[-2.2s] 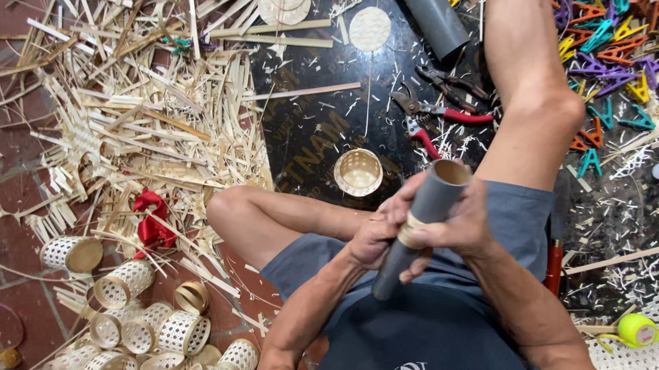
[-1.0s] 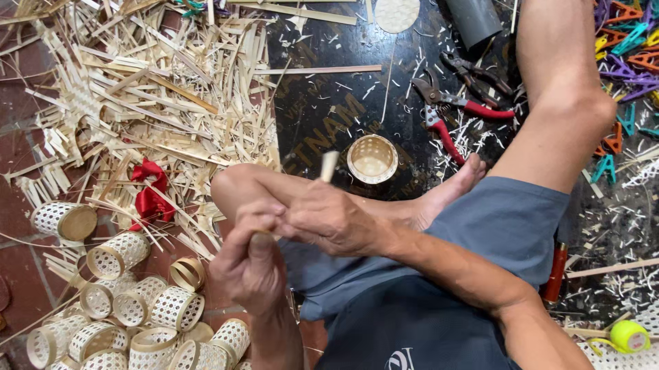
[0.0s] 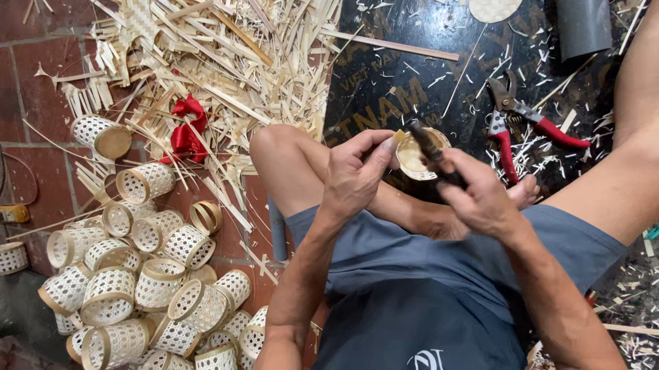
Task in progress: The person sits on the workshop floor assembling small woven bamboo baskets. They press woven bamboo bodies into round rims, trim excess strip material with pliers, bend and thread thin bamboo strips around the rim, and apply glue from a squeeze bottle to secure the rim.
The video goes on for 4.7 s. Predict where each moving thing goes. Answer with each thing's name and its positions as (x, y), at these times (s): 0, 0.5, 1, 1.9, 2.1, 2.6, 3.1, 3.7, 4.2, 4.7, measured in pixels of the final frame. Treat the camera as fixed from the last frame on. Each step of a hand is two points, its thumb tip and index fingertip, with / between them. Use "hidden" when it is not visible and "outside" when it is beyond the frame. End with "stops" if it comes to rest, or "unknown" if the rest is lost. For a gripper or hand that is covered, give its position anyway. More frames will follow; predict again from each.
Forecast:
flat bamboo rim strip: (398, 137) (393, 145) (380, 169) (369, 185) (369, 186) (323, 200) (373, 148) (387, 164) (376, 175) (344, 161)
dark-handled pliers: (435, 154) (423, 167) (408, 195) (394, 216) (393, 215) (424, 229) (439, 177) (413, 182) (398, 200) (400, 198)
left hand: (390, 144)/(397, 139) (389, 149)/(395, 146) (377, 173)/(380, 176) (365, 190)/(366, 193) (358, 193)/(357, 199) (269, 132)/(286, 118) (372, 152)/(383, 139) (383, 170)/(386, 170) (370, 180)/(370, 185) (375, 176)/(373, 179)
right hand: (443, 183)/(434, 161) (427, 195)/(434, 171) (418, 209)/(411, 223) (408, 219)/(392, 230) (408, 222)/(396, 237) (430, 235)/(441, 229) (439, 201)/(451, 187) (415, 203)/(420, 194) (414, 212)/(403, 225) (407, 214)/(414, 223)

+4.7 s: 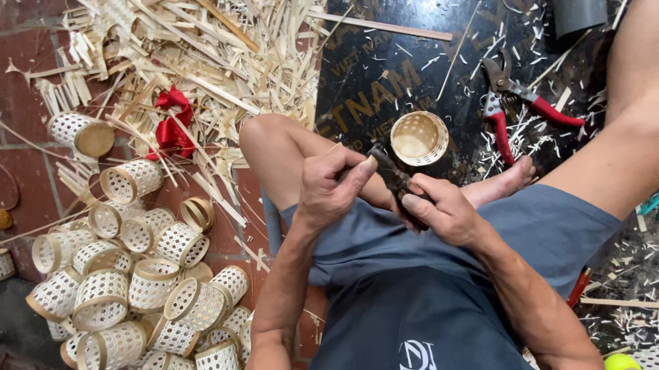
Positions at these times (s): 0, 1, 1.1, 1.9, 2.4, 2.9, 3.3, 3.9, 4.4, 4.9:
flat bamboo rim strip: (338, 148) (328, 144) (328, 156) (323, 164) (314, 164) (443, 178) (427, 142) (420, 128) (417, 128) (415, 130)
dark-handled pliers: (397, 183) (539, 71) stops
left hand: (371, 162)/(369, 165) (282, 170)/(294, 164) (265, 171)/(280, 165) (231, 166)/(246, 162) (223, 159)/(240, 158) (332, 185)/(326, 186) (393, 205)/(402, 193) (389, 191)/(401, 174) (399, 177)/(399, 176) (399, 176)/(394, 178)
right hand: (404, 199)/(411, 208) (456, 99)/(457, 94) (425, 128)/(422, 114) (454, 145)/(459, 141) (470, 136)/(464, 130) (598, 187)/(547, 180) (452, 220)/(442, 200) (437, 200)/(430, 182) (436, 201)/(432, 188) (436, 198)/(428, 183)

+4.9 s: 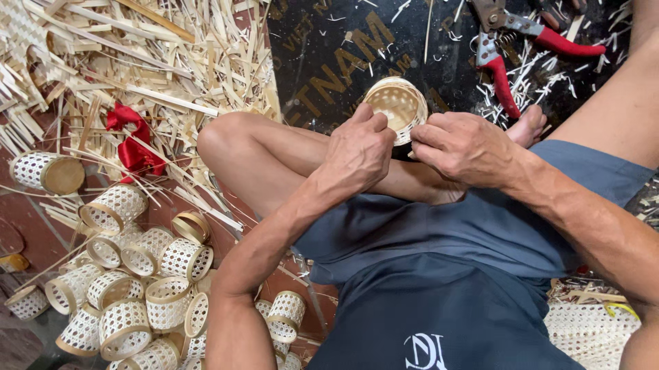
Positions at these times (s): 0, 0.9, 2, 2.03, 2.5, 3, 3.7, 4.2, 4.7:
small woven bamboo basket: (396, 110) (398, 105) (391, 126) (392, 127) (392, 131) (380, 148) (388, 185) (390, 187) (409, 221)
flat bamboo rim strip: (395, 86) (399, 80) (388, 112) (389, 114) (388, 108) (374, 112) (384, 153) (386, 149) (401, 167)
left hand: (387, 144)/(382, 147) (389, 145)/(393, 139) (386, 176)/(387, 172) (385, 176)/(388, 171) (382, 174)/(393, 164) (373, 167)/(382, 157) (380, 225)/(378, 214) (383, 228)/(386, 215) (387, 242)/(394, 222)
right hand: (432, 163)/(421, 147) (413, 143)/(412, 133) (399, 173)/(376, 145) (400, 172)/(379, 147) (404, 162)/(373, 128) (398, 173)/(391, 155) (412, 218)/(424, 204) (421, 225)/(433, 210) (435, 251)/(451, 235)

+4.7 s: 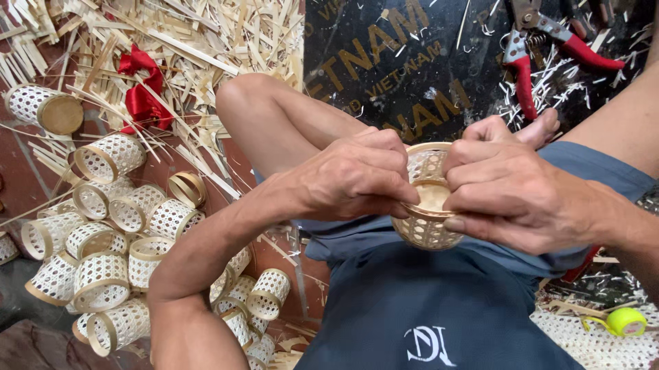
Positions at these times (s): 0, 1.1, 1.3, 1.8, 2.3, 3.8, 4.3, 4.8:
small woven bamboo basket: (429, 197) (417, 109) (412, 110) (412, 113) (410, 114) (414, 117) (411, 129) (412, 128)
flat bamboo rim strip: (427, 147) (414, 88) (408, 82) (408, 87) (410, 87) (415, 109) (402, 117) (417, 144)
left hand: (400, 220)/(413, 199) (406, 138)/(405, 124) (390, 105)/(387, 78) (393, 107)/(397, 82) (406, 97)/(386, 100) (396, 100)/(392, 93) (394, 115)/(390, 113) (392, 142)/(395, 137)
right hand: (448, 231)/(466, 218) (447, 107)/(447, 88) (427, 92)/(434, 89) (415, 86)/(434, 89) (429, 104)/(437, 87) (423, 109)/(430, 94) (410, 129)/(406, 111) (438, 140)/(442, 136)

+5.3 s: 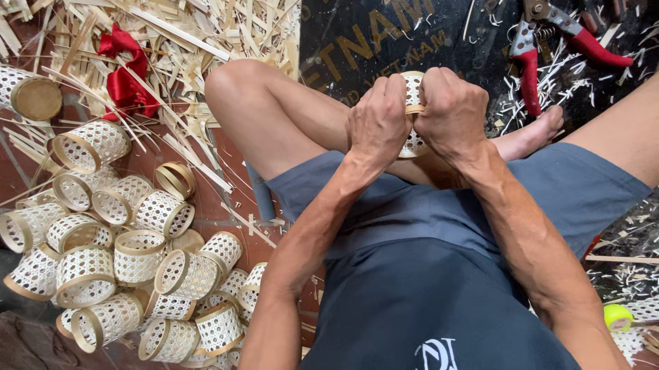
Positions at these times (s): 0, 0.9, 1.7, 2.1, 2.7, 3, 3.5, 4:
small woven bamboo basket: (412, 113) (406, 102) (397, 109) (404, 88) (408, 103) (399, 102) (410, 112) (424, 121)
flat bamboo rim strip: (414, 109) (414, 117) (400, 120) (403, 94) (412, 110) (404, 111) (406, 93) (422, 96)
left hand: (405, 96)/(398, 94) (401, 106)/(398, 104) (388, 102)/(388, 101) (384, 89)/(373, 92) (395, 103)/(396, 97) (398, 95)/(397, 93) (396, 112)/(384, 89) (404, 108)/(407, 98)
right hand: (415, 91)/(429, 94) (420, 105)/(427, 103) (391, 102)/(412, 105) (429, 87)/(443, 80) (432, 93)/(438, 97) (409, 96)/(420, 98) (428, 94)/(441, 87) (441, 96)/(438, 91)

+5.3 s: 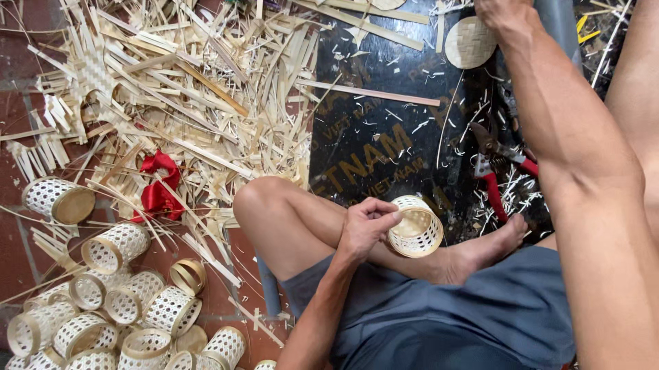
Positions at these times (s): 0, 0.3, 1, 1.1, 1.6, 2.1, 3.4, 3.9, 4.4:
small woven bamboo basket: (414, 226) (413, 225) (413, 225) (413, 225) (412, 227) (416, 231) (427, 236) (413, 235) (412, 233)
flat bamboo rim strip: (415, 210) (415, 209) (415, 209) (415, 209) (411, 210) (416, 213) (428, 220) (409, 221) (403, 218)
long thin bamboo strip: hidden hidden (498, 240) (502, 281) (528, 310) (525, 344) (520, 339) (507, 327) (489, 317)
left hand: (398, 215)/(397, 211) (352, 170)/(352, 152) (396, 265)/(404, 263) (409, 274)/(418, 272) (392, 204)/(394, 195) (404, 210)/(404, 204) (409, 222)/(407, 217) (397, 216)/(394, 213) (392, 229)/(390, 224)

